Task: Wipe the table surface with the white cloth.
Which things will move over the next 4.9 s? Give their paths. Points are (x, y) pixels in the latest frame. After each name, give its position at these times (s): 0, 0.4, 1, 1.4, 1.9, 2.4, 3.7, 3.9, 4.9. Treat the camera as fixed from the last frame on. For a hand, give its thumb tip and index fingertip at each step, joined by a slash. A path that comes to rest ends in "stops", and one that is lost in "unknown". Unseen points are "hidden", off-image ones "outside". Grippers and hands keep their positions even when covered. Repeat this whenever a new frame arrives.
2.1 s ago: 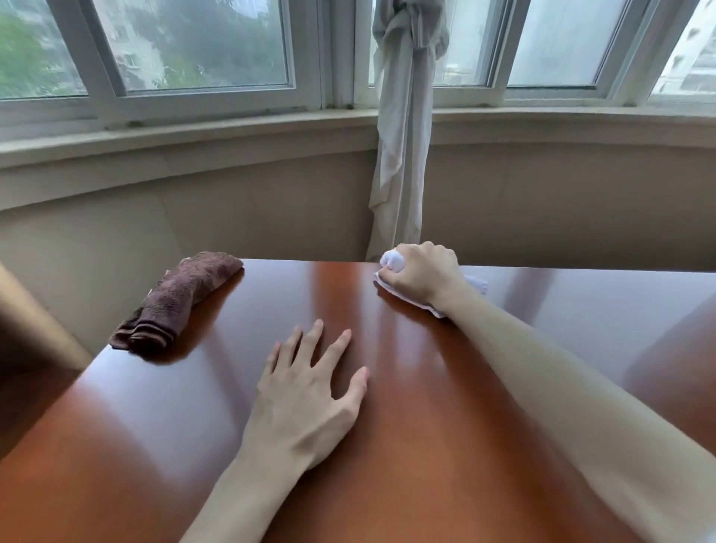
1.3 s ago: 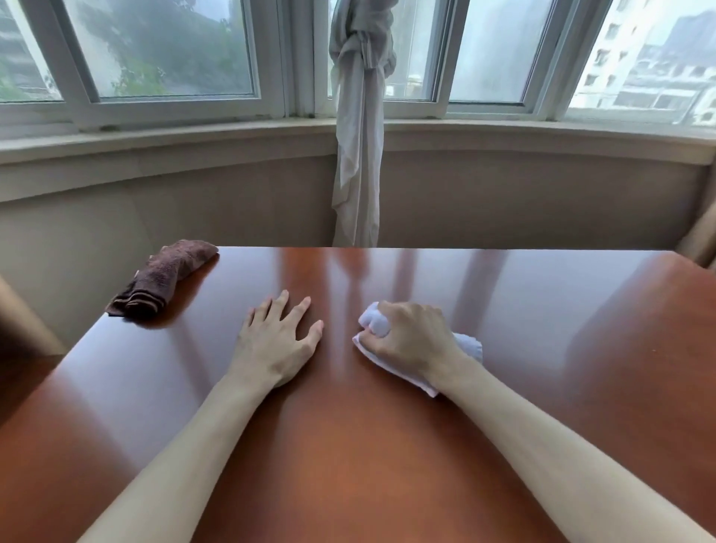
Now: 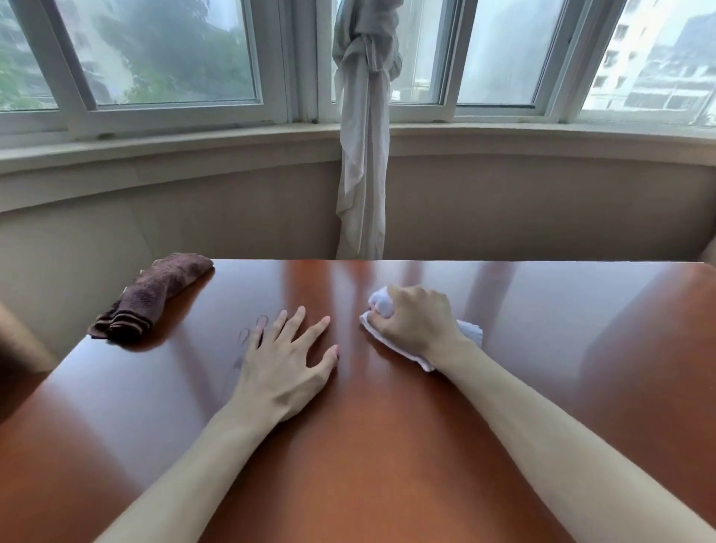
white cloth: (417, 330) (405, 277) (431, 385) (416, 266) (448, 470) (431, 278) outside outside outside
left hand: (335, 347)/(328, 314) (332, 345)/(325, 311) (332, 348)/(324, 316) (332, 345)/(324, 312) (332, 349)/(324, 320) (332, 348)/(325, 317) outside/(330, 542) outside/(330, 542) outside
right hand: (368, 314)/(385, 307) (371, 264)/(390, 268) (374, 364)/(384, 354) (384, 253)/(401, 260) (377, 460)/(404, 445) (397, 261)/(414, 269) outside (414, 511)/(435, 492) outside/(442, 523)

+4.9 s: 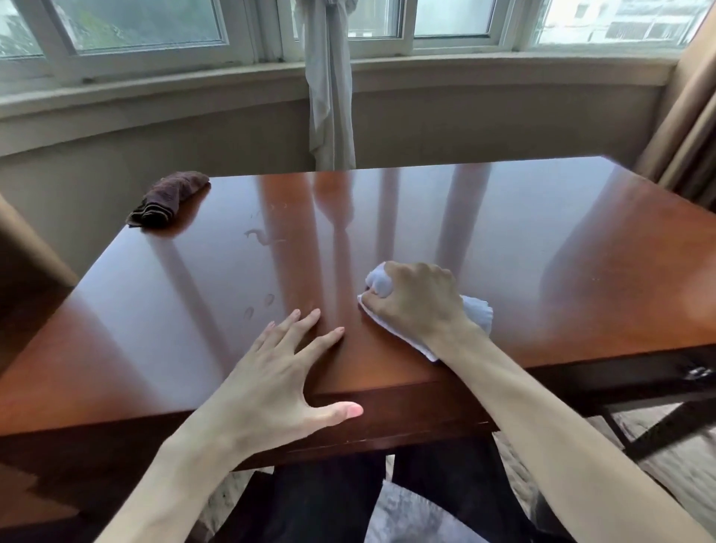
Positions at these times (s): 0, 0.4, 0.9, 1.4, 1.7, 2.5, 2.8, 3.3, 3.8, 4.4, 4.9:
white cloth: (423, 310) (416, 329) (455, 350) (451, 312) (453, 291) (416, 216) (408, 175) (421, 243) (403, 206) (418, 219) (422, 232)
left hand: (361, 406)/(347, 318) (359, 405)/(350, 327) (360, 397)/(349, 324) (360, 398)/(348, 325) (361, 398)/(350, 325) (354, 220)/(346, 204) (352, 218)/(343, 199) (353, 221)/(343, 204) (354, 218)/(345, 202) (354, 219)/(345, 204) (365, 216)/(357, 199)
right hand: (362, 293)/(377, 283) (354, 314)/(372, 305) (393, 332)/(407, 320) (394, 290)/(410, 285) (401, 270)/(413, 269) (396, 191)/(414, 198) (391, 160)/(407, 165) (387, 217)/(405, 227) (376, 187)/(392, 194) (392, 195)/(401, 205) (389, 204)/(411, 212)

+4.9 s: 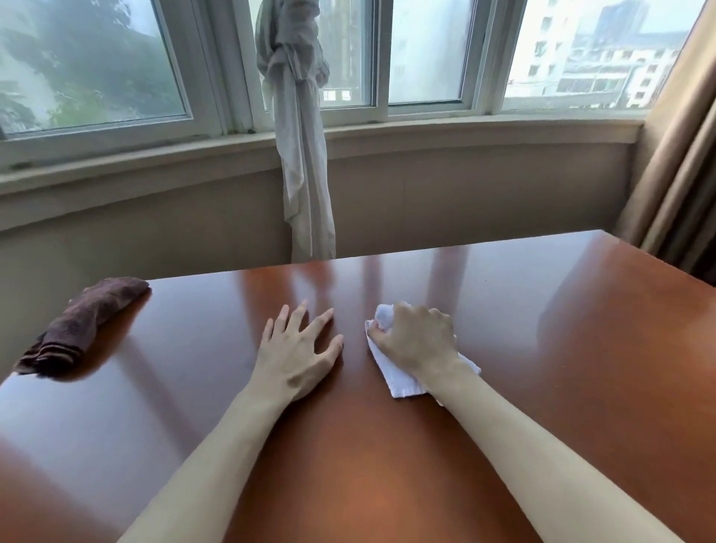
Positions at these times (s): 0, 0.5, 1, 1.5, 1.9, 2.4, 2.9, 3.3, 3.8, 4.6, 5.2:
white cloth: (414, 356) (378, 271) (407, 367) (412, 321) (402, 265) (424, 378) (408, 285) (408, 299) (423, 339) (431, 388) (414, 269)
right hand: (371, 320)/(399, 328) (354, 253)/(373, 258) (363, 335)/(389, 343) (379, 292)/(401, 304) (380, 248)/(394, 257) (380, 342)/(406, 351) (386, 264)/(401, 273) (376, 277)/(394, 284) (388, 303)/(412, 316) (383, 352)/(414, 362) (393, 252)/(409, 258)

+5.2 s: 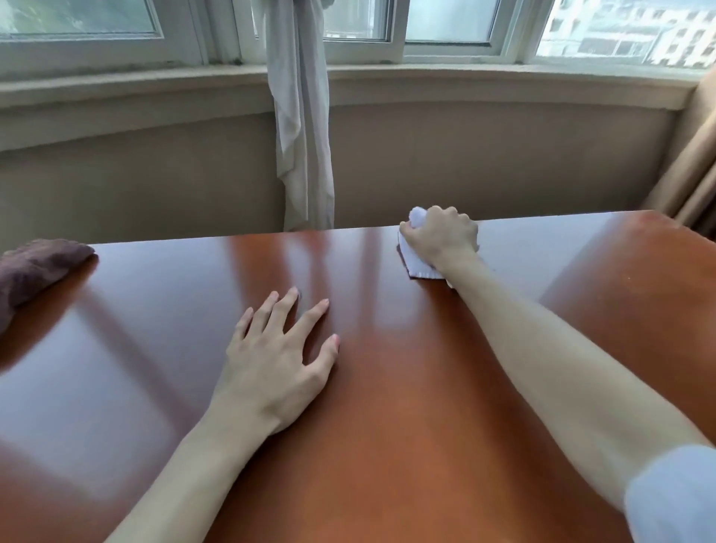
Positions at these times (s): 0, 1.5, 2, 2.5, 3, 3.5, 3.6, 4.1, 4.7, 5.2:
white cloth: (433, 247) outside outside outside (477, 285) (471, 287) (490, 340) (493, 327) (467, 269) (507, 413)
left hand: (332, 337)/(323, 296) outside/(362, 484) outside/(361, 488) outside/(377, 471) (406, 307)/(385, 274) (401, 307)/(382, 275) (400, 307)/(381, 275) (402, 311)/(383, 278) (402, 307)/(383, 275) (401, 310)/(381, 280)
right hand: (408, 225)/(428, 233) outside (534, 481)/(553, 470) (479, 512)/(514, 492) (451, 250)/(467, 263) (432, 254)/(454, 265) (441, 301)/(474, 311) (453, 286)/(477, 300) (432, 241)/(452, 253) (444, 374)/(458, 365)

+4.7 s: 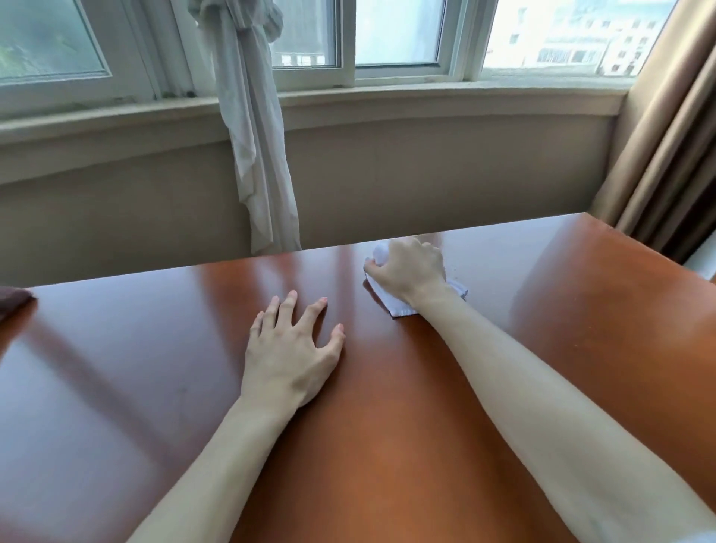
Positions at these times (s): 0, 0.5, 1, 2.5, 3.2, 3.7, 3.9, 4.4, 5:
white cloth: (408, 283) (430, 424) (410, 242) (387, 305) (280, 339) (333, 289) (338, 429) (442, 333) (425, 297)
left hand: (338, 327)/(323, 296) (336, 330)/(321, 302) (337, 327)/(322, 292) (157, 337)/(142, 320) (143, 378)/(142, 342) (145, 377)/(140, 341) (146, 370)/(140, 340) (348, 342)/(336, 296) (350, 335)/(336, 295)
right hand: (372, 258)/(394, 268) (367, 391)/(388, 380) (390, 227)/(400, 232) (352, 273)/(371, 287) (228, 319)/(261, 319) (297, 268)/(322, 277) (272, 414)/(307, 398) (406, 294)/(433, 311) (396, 264)/(414, 272)

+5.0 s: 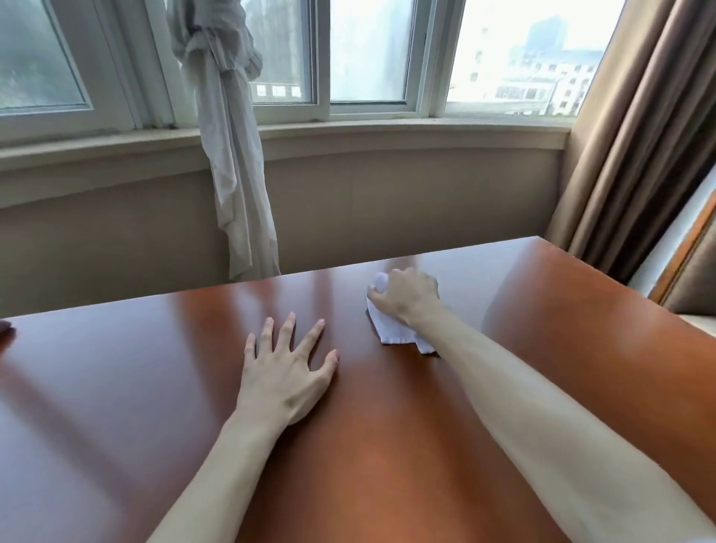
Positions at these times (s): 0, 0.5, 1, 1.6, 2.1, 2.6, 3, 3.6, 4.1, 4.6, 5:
white cloth: (402, 316) (435, 421) (399, 268) (456, 477) (399, 277) (408, 422) (393, 369) (406, 298) (423, 425) (402, 271) (426, 442)
right hand: (374, 286)/(390, 293) (384, 378)/(415, 386) (379, 251)/(397, 257) (400, 439)/(425, 429) (375, 256)/(393, 264) (353, 386)/(385, 386) (351, 331)/(375, 342) (376, 276)/(395, 285) (378, 391)/(399, 378) (377, 255)/(396, 262) (375, 403)/(403, 392)

